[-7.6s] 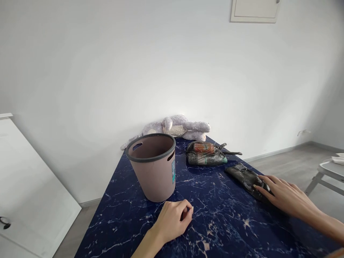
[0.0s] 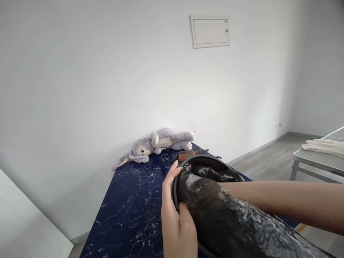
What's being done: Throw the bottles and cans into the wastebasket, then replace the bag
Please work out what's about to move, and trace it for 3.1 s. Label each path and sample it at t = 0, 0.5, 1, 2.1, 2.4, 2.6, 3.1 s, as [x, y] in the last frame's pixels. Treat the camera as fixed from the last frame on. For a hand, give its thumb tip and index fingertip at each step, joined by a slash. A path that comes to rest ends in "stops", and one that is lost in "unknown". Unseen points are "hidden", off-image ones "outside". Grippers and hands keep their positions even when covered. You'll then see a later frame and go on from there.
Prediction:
mauve plastic wastebasket: [207, 190] [177, 191] [180, 202] stops
empty black trash bag: hidden hidden hidden [179, 186] [179, 178] stops
left hand: [181, 191]/[177, 167] [158, 179]/[155, 162] [154, 165]/[150, 155] [151, 168]/[141, 156] [154, 160]/[152, 159] [155, 157]/[154, 160] [155, 165]/[155, 169]

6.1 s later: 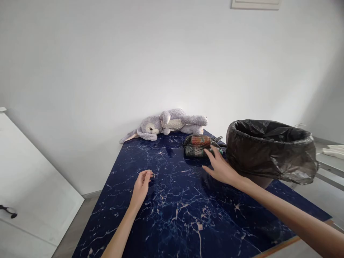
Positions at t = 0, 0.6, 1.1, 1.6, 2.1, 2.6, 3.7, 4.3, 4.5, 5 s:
black bag filled with bottles and cans: [200, 146] [193, 145] [192, 146] [192, 148] [184, 152] [179, 156] [174, 159] stops
left hand: [150, 171]/[152, 172] [155, 174]/[155, 175] [160, 176]/[158, 175] [162, 177]/[161, 177] [164, 181]/[165, 180] [168, 182]/[172, 176] [157, 175]/[155, 175] [168, 182]/[170, 174] [165, 180]/[167, 179] [160, 177]/[160, 180]
right hand: [204, 164]/[204, 150] [199, 165]/[195, 155] [207, 156]/[206, 149] [198, 165]/[197, 157] [192, 174]/[189, 168] [188, 187]/[183, 185] [192, 167]/[193, 170] [185, 186]/[182, 185] [185, 186]/[179, 179] [185, 181]/[182, 174]

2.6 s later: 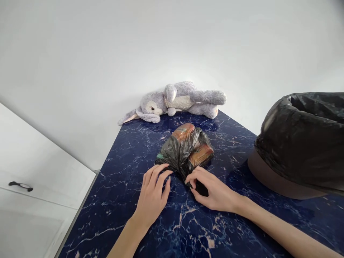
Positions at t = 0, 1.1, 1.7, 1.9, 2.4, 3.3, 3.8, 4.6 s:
black bag filled with bottles and cans: [185, 150] [176, 155] [178, 155] [177, 155] [176, 157] [171, 159] [172, 159] [172, 166]
left hand: [168, 180]/[173, 172] [154, 170]/[150, 171] [168, 180]/[171, 170] [164, 177]/[167, 176] [158, 174]/[157, 179] [168, 190]/[178, 194] [166, 179]/[168, 174] [185, 200]/[192, 199]
right hand: [194, 188]/[188, 186] [202, 162]/[203, 166] [191, 189]/[187, 188] [190, 186]/[182, 176] [191, 181]/[187, 172] [191, 186]/[183, 181] [189, 186]/[180, 178] [200, 175]/[197, 175]

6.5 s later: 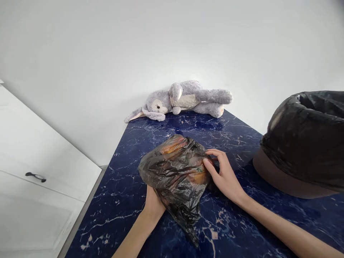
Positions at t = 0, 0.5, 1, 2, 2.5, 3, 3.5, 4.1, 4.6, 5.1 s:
clear water bottle with teal cap: hidden hidden [130, 165] [112, 152] stops
left hand: [167, 177]/[167, 165] [167, 170]/[162, 164] [116, 153]/[122, 156] [129, 153]/[109, 152] [125, 161]/[102, 161] [147, 163]/[142, 183] [146, 160]/[148, 192] [153, 164]/[156, 187] [148, 162]/[142, 181] [157, 168]/[158, 162]

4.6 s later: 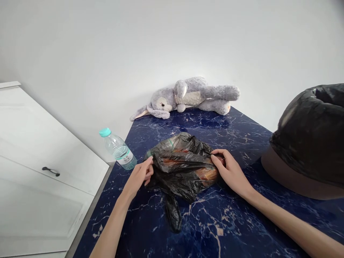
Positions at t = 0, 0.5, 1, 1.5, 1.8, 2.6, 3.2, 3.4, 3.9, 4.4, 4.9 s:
black bag filled with bottles and cans: [181, 166] [181, 167] [180, 168] [181, 169] [180, 171] [186, 163] [186, 158] [184, 158] [182, 165] [181, 167] [181, 159]
orange soda can: hidden hidden hidden hidden hidden [155, 162] [125, 169] [112, 172] [113, 176] stops
left hand: [153, 159]/[147, 177] [162, 164]/[163, 159] [145, 161]/[158, 161] [174, 170]/[167, 153] [177, 174]/[172, 159] [152, 157]/[148, 152] unknown
right hand: [212, 156]/[212, 155] [212, 156]/[211, 154] [211, 157]/[208, 155] [211, 157]/[209, 155] [207, 160]/[204, 160] [218, 152]/[216, 157] [228, 146]/[224, 150] [228, 146]/[224, 150] [226, 149]/[224, 145] [217, 155]/[216, 146] [221, 148]/[219, 145]

